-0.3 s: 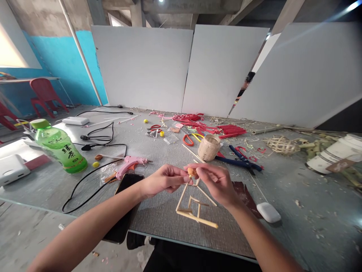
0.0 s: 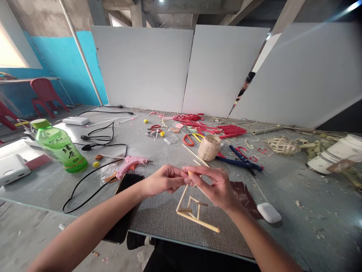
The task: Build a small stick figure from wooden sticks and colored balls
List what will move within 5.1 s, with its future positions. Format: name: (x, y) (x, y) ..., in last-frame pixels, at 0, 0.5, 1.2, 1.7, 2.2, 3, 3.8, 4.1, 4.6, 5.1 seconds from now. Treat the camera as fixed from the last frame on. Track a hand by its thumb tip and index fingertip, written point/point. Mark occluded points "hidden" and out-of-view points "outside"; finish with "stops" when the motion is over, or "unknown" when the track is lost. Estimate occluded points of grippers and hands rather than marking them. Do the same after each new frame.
wooden stick figure frame: (193, 204) (194, 200) (191, 162) (192, 156) (190, 157) (198, 167) (199, 161) (197, 158) (182, 144) (187, 151)
orange clay ball: (191, 175) (193, 172) (173, 154) (172, 161) (172, 161) (189, 145) (199, 142) (177, 148) (161, 138) (171, 150)
orange clay ball: (98, 158) (98, 158) (98, 158) (98, 158) (98, 158) hidden hidden hidden (162, 153) (163, 160)
left hand: (193, 181)/(190, 189) (193, 178)/(187, 185) (178, 157)/(178, 158) (175, 158)/(181, 154) (177, 156)/(182, 160) (120, 157)/(119, 150) (172, 150)/(165, 161) (173, 157)/(177, 162) (168, 154)/(171, 155) (165, 153)/(165, 168)
right hand: (192, 176)/(186, 170) (197, 173)/(191, 158) (198, 168)/(193, 162) (197, 171)/(192, 165) (192, 175)/(188, 166) (189, 178)/(182, 173) (193, 173)/(187, 168) (188, 175)/(183, 170) (175, 158)/(168, 149) (179, 163)/(172, 154)

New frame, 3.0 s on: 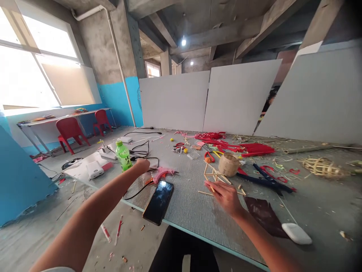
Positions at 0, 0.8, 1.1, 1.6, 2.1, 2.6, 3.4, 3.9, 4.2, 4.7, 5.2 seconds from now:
wooden stick figure frame: (215, 177) (217, 173) (215, 171) (203, 159) (207, 165) (207, 167) (207, 167) (205, 168) (206, 168) stops
orange clay ball: (208, 159) (216, 158) (199, 162) (186, 153) (194, 163) (201, 167) hidden hidden hidden hidden hidden
left hand: (156, 166)/(155, 161) (195, 162)/(189, 171) (196, 168)/(199, 173) (192, 166)/(194, 168) (190, 165)/(189, 177) (191, 165)/(191, 178) (189, 169)/(192, 176) (192, 173)/(192, 172) (192, 170)/(193, 173) (193, 168)/(189, 178) (190, 171)/(192, 167)
right hand: (209, 186)/(203, 180) (212, 183)/(207, 178) (208, 184)/(204, 178) (197, 169)/(192, 162) (201, 174)/(195, 166) (200, 175)/(194, 168) (198, 174)/(195, 169) (196, 174)/(193, 172) (196, 173)/(194, 172) (197, 175)/(194, 169) (199, 173)/(196, 169)

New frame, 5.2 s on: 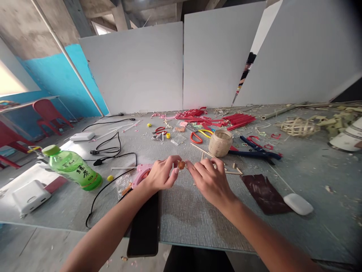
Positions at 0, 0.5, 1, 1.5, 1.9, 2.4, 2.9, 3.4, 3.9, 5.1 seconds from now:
left hand: (180, 169)/(181, 161) (182, 168)/(182, 167) (178, 163)/(180, 167) (186, 169)/(182, 173) (185, 172)/(186, 167) (184, 166)/(181, 166) (181, 162)/(183, 172) (186, 175)/(188, 165) (185, 176)/(186, 165) (189, 175)/(189, 160)

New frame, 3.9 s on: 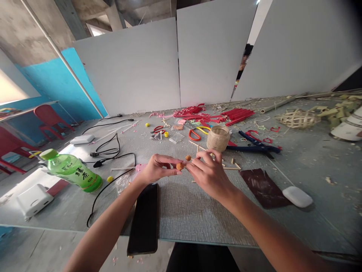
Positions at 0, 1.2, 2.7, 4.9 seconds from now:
yellow clay ball: (110, 179) (110, 179) (110, 179) (166, 176)
left hand: (182, 174)/(183, 163) (185, 172)/(186, 157) (166, 146)/(176, 151) unknown
right hand: (188, 164)/(184, 165) (191, 163)/(186, 163) (195, 157)/(195, 159) (151, 189)/(141, 183)

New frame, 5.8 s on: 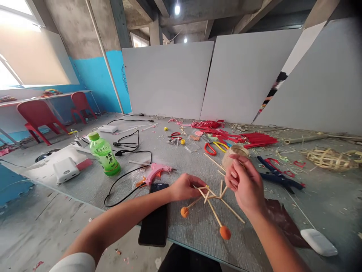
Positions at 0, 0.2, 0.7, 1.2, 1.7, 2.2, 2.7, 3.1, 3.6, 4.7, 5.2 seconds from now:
orange clay ball: (225, 233) (219, 227) (217, 222) stops
yellow clay ball: (229, 172) (233, 171) (234, 174) (236, 178) (237, 182) (229, 177) (233, 178) (223, 176) (211, 174) (210, 177) (207, 179)
yellow clay ball: (166, 128) (166, 128) (166, 128) (166, 128) (167, 129) (168, 129) (182, 138) (211, 158) (206, 174) (204, 181) (199, 182)
left hand: (209, 193)/(209, 192) (206, 190)/(206, 188) (173, 178)/(182, 170) (161, 151)/(160, 147) (170, 132)/(169, 129) (168, 132)/(167, 128) unknown
right hand: (232, 159)/(229, 158) (231, 159)/(228, 158) (228, 159)/(224, 159) (236, 158)/(230, 159) (240, 171)/(228, 171) (233, 167)/(221, 168) (238, 167)/(225, 169) (227, 165)/(219, 164) (214, 171)/(215, 181) (208, 179)/(215, 187) (211, 177)/(213, 191)

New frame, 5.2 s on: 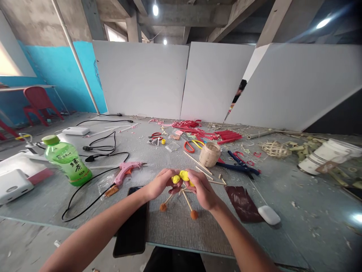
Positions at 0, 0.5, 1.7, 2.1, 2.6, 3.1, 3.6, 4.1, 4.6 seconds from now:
yellow clay ball: (184, 175) (188, 177) (197, 167) (196, 170) (194, 174) (186, 174) (186, 174) (184, 171) (195, 174)
yellow clay ball: (176, 179) (178, 185) (184, 171) (180, 169) (181, 168) (182, 172) (181, 177) (180, 178) (174, 162)
left hand: (181, 171)/(181, 185) (186, 174)/(179, 186) (181, 168)/(181, 179) (176, 162)/(176, 178) (178, 167)/(175, 177) (182, 176)/(179, 181) (181, 171)/(178, 182) (182, 173)/(178, 180) (177, 164)/(176, 173)
right hand: (188, 173)/(190, 187) (184, 178)/(190, 186) (197, 170)/(192, 166) (196, 167)/(192, 174) (190, 172)/(188, 176) (185, 177)/(187, 182) (189, 173)/(193, 184) (183, 171)/(190, 183) (193, 166)/(195, 179)

